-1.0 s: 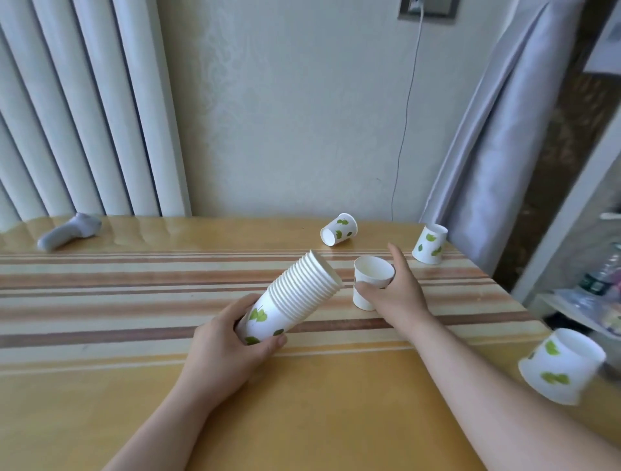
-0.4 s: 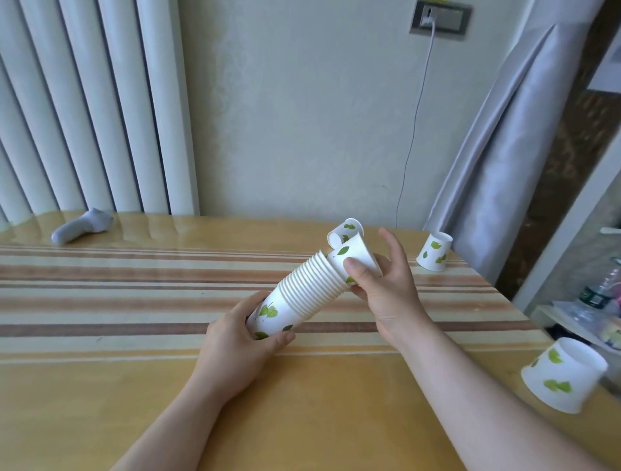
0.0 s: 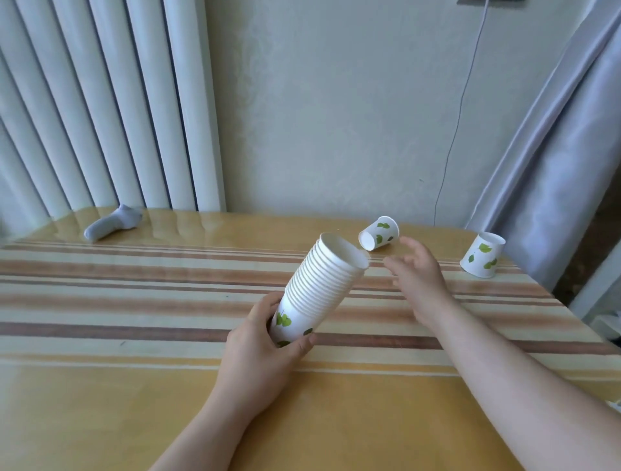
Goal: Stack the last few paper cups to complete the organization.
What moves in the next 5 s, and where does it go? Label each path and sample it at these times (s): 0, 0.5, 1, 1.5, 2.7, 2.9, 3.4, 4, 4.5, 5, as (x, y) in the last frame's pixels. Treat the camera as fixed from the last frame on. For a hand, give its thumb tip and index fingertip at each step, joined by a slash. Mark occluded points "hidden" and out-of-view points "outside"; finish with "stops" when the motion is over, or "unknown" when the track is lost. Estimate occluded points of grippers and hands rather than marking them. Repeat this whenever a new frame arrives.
stack of paper cups: (317, 288) (315, 286) (316, 291) (329, 309) (529, 364) (521, 363) (521, 362) (466, 309) (434, 283) (435, 287)
leaf-patterned paper cup: (379, 234) (370, 235) (406, 234) (393, 275) hidden hidden hidden hidden hidden hidden
leaf-patterned paper cup: (616, 406) (616, 406) (616, 406) (616, 406) outside outside outside (492, 254) hidden hidden
leaf-patterned paper cup: (482, 254) (482, 254) (482, 254) (482, 254) (482, 254) (482, 254) (482, 254) (482, 254) (480, 254) (479, 269)
left hand: (314, 339)/(296, 299) (314, 336)/(295, 300) (315, 340)/(299, 304) (321, 359)/(306, 308) (518, 428)/(496, 378) (514, 427)/(487, 379) (513, 430)/(493, 376) (467, 366)/(441, 341) (437, 338)/(416, 321) (442, 346)/(433, 319)
right hand: (385, 257)/(395, 236) (374, 220)/(380, 223) (418, 219)/(413, 222) (375, 281)/(416, 234) outside outside outside (582, 335)/(612, 273) (474, 276)/(485, 239) (482, 281)/(503, 250)

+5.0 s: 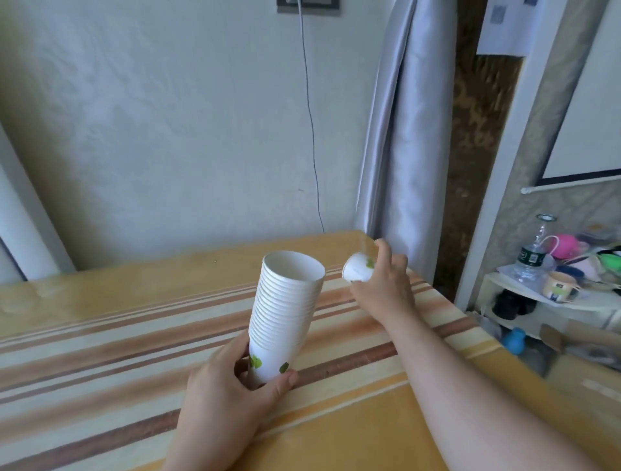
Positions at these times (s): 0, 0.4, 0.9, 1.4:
stack of paper cups: (283, 316) (284, 311) (279, 315) (224, 304)
leaf-patterned paper cup: (359, 269) (340, 231) (302, 241) hidden
left hand: (300, 384)/(283, 356) (297, 376)/(278, 356) (296, 373)/(275, 347) (226, 391)/(223, 354)
right hand: (357, 283)/(371, 247) (322, 239)/(342, 211) (304, 273)/(293, 212) (190, 375)/(216, 322)

